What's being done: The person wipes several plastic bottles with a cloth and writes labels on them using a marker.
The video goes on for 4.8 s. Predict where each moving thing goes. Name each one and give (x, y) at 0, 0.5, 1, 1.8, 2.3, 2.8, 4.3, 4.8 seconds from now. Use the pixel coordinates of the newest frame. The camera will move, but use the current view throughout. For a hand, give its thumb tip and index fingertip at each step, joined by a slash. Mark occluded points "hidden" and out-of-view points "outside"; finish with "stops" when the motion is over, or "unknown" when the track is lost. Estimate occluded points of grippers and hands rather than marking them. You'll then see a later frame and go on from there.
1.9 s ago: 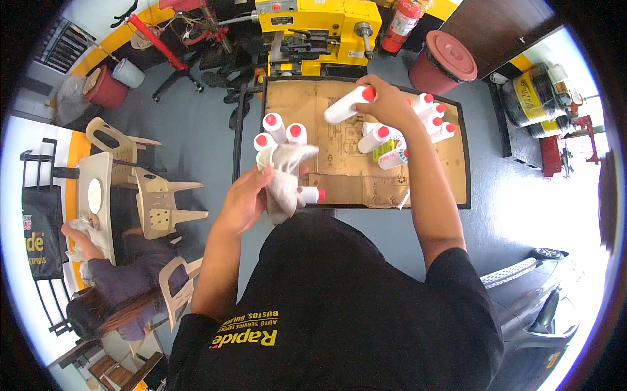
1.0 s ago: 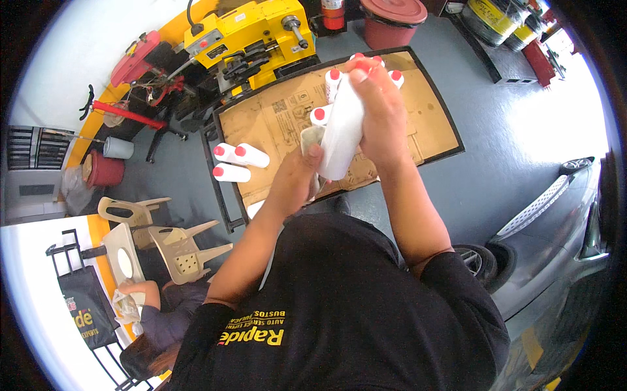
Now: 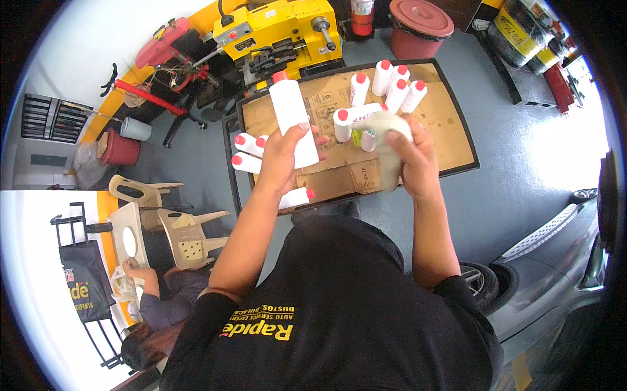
white bottle with red cap: (293, 120) (288, 110) (286, 102) (340, 118) (318, 131) (292, 149) (286, 118) (279, 127)
off-white cloth: (388, 143) (298, 124) (381, 130) (360, 130) (328, 148) (312, 150) (335, 127) (359, 168)
left hand: (307, 125)/(313, 122) (262, 113)/(314, 94) (280, 106)/(315, 107) (305, 121)/(331, 127) (314, 162)/(296, 150) (301, 162)/(300, 138) (284, 123)/(280, 94) (267, 134)/(262, 118)
right hand: (381, 137)/(377, 129) (311, 141)/(304, 117) (371, 134)/(355, 111) (353, 91)/(345, 76) (304, 139)/(312, 126) (296, 172)/(302, 138) (324, 135)/(330, 117) (352, 175)/(355, 156)

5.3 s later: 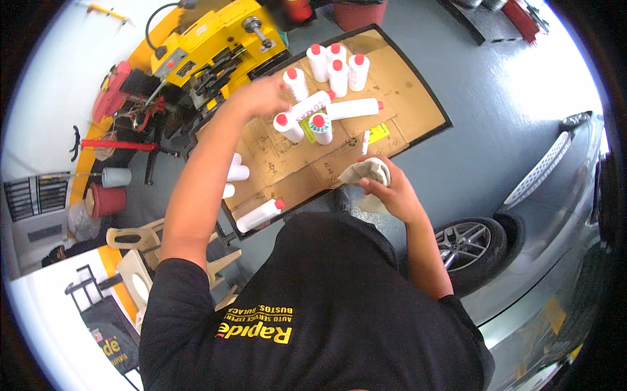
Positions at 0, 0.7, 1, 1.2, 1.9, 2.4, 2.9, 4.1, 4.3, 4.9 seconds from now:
white bottle with red cap: (288, 127) (284, 149) (249, 157) (252, 153) (262, 156) (265, 171) (249, 136) (265, 157) (265, 167) (231, 162)
off-white cloth: (366, 176) (252, 152) (280, 154) (290, 116) (268, 104) (309, 172) (290, 174) (243, 141) (256, 109) (299, 173)
left hand: (286, 103)/(280, 88) (240, 135)/(248, 147) (236, 163)/(231, 154) (236, 174)/(229, 147) (253, 176)/(254, 146) (242, 190)/(249, 165) (259, 171)/(245, 142) (250, 160)/(267, 149) (249, 171)/(266, 159) (252, 166)/(237, 153)
right hand: (361, 181)/(359, 166) (251, 171)/(251, 129) (280, 156)/(279, 133) (287, 140)/(292, 116) (282, 132)/(274, 105) (288, 134)/(278, 153) (281, 137)/(272, 137) (259, 163)/(243, 153) (275, 125)/(261, 113) (302, 157)/(293, 159)

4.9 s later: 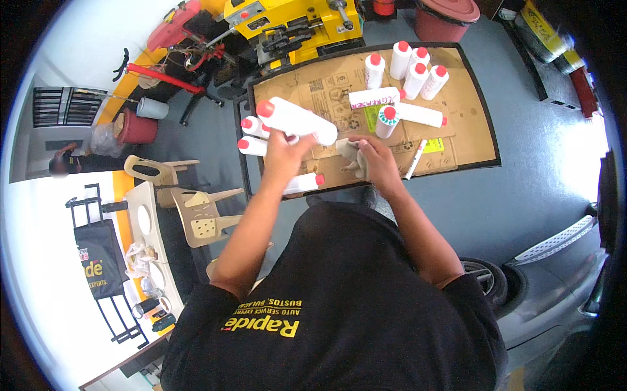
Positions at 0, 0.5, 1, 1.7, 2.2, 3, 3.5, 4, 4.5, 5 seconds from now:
white bottle with red cap: (297, 120) (283, 84) (300, 89) (314, 89) stops
white bottle with red cap: (400, 60) (400, 60) (400, 60) (400, 60) (393, 55) (385, 75) (402, 104) (377, 122) (388, 91) (438, 128)
off-white cloth: (353, 156) (360, 171) (364, 172) (374, 180) (416, 201) (397, 64) (456, 101) (394, 95) (405, 95) (479, 107)
left hand: (313, 132)/(300, 115) (287, 88)/(270, 71) (301, 93)/(286, 72) (329, 60)/(321, 37) (382, 55)/(385, 38) (396, 67)/(376, 65) (389, 104)/(383, 79) (383, 102)/(374, 70) (378, 81)/(392, 84) (424, 100)/(433, 113)
right hand: (361, 141)/(351, 140) (368, 152)/(356, 153) (371, 155)/(360, 156) (381, 167)/(369, 166) (428, 192)/(420, 179) (394, 93)/(411, 48) (459, 108)/(453, 84) (384, 109)/(390, 80) (416, 84)/(417, 69) (500, 96)/(486, 79)

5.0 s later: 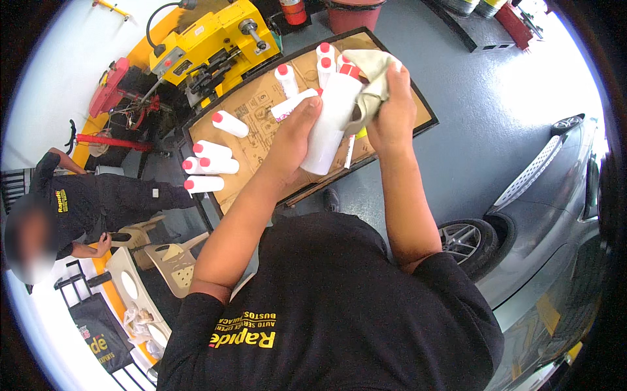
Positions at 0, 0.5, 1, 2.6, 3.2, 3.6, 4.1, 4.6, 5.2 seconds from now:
white bottle with red cap: (331, 120) (373, 119) (321, 142) (272, 144) (267, 126) (269, 120) stops
white bottle with red cap: (326, 72) (326, 72) (326, 72) (326, 72) (326, 72) (357, 56) (365, 39) (423, 56) (431, 147)
off-white cloth: (371, 83) (389, 111) (338, 146) (327, 188) (372, 182) (402, 150) (416, 120) (420, 69) (434, 115)
left hand: (313, 100)/(332, 106) (368, 121)/(375, 117) (314, 167)/(322, 156) (277, 142)/(275, 117) (280, 108)/(270, 89) (357, 59)/(361, 48) (364, 43)/(358, 28) (421, 54)/(409, 51) (404, 107)/(407, 97)
right hand: (387, 64)/(372, 54) (391, 81)/(385, 76) (348, 112)/(322, 107) (312, 193)/(324, 180) (366, 176)/(368, 169) (399, 143)/(399, 139) (418, 110)/(414, 104) (400, 85)/(420, 63) (417, 121)/(416, 110)

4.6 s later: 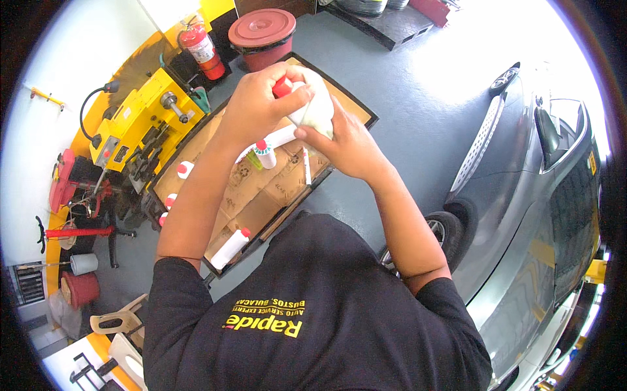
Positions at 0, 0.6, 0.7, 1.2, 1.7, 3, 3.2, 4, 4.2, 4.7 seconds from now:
white bottle with red cap: (297, 103) (325, 176) (338, 205) (307, 208) (266, 206) (176, 285) (188, 292) (193, 287) (195, 287) (201, 295)
off-white cloth: (316, 106) (347, 144) (340, 133) (330, 148) (258, 156) (200, 263) (181, 272) (191, 272) stops
left hand: (310, 92)/(301, 91) (313, 149)/(318, 135) (319, 169)/(327, 154) (288, 189)/(300, 174) (244, 184)/(261, 167) (159, 276)/(165, 253) (172, 281)/(174, 272) (182, 273)/(185, 270) (183, 274)/(187, 271) (189, 281)/(190, 272)
right hand: (299, 131)/(317, 97) (329, 158)/(329, 144) (322, 151)/(323, 135) (318, 147)/(312, 136) (253, 169)/(251, 156) (215, 271)/(207, 256) (187, 282)/(183, 271) (204, 274)/(199, 265) (199, 269)/(193, 261) (199, 261)/(194, 259)

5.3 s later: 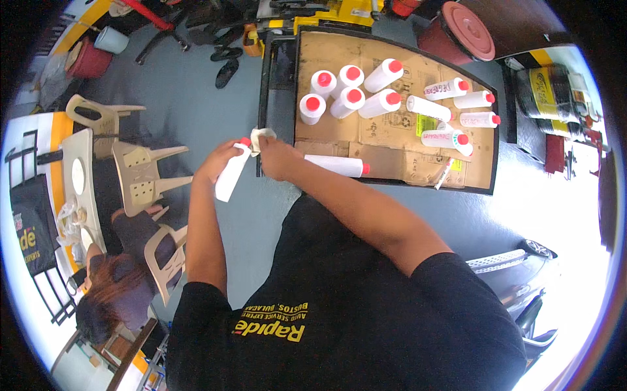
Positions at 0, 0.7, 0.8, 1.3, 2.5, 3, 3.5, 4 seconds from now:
white bottle with red cap: (232, 170) (231, 156) (231, 156) (351, 176) (482, 191) (496, 210) (475, 216) (452, 219)
white and pink marker: (444, 174) (444, 174) (444, 174) (444, 174) hidden (508, 219) (492, 222) (475, 218)
left hand: (242, 152)/(246, 142) (236, 137)/(239, 122) (234, 138)/(237, 121) (360, 151)/(370, 133) (489, 149)/(496, 155) (499, 216)/(490, 187) (470, 193)/(464, 182) (438, 196)/(451, 194)
right hand: (267, 160)/(268, 143) (309, 189)/(311, 182) (361, 184)/(359, 182) (444, 176)/(452, 180) (484, 233)/(480, 228) (507, 227)/(506, 215) (491, 224)/(481, 220) (474, 217)/(462, 222)

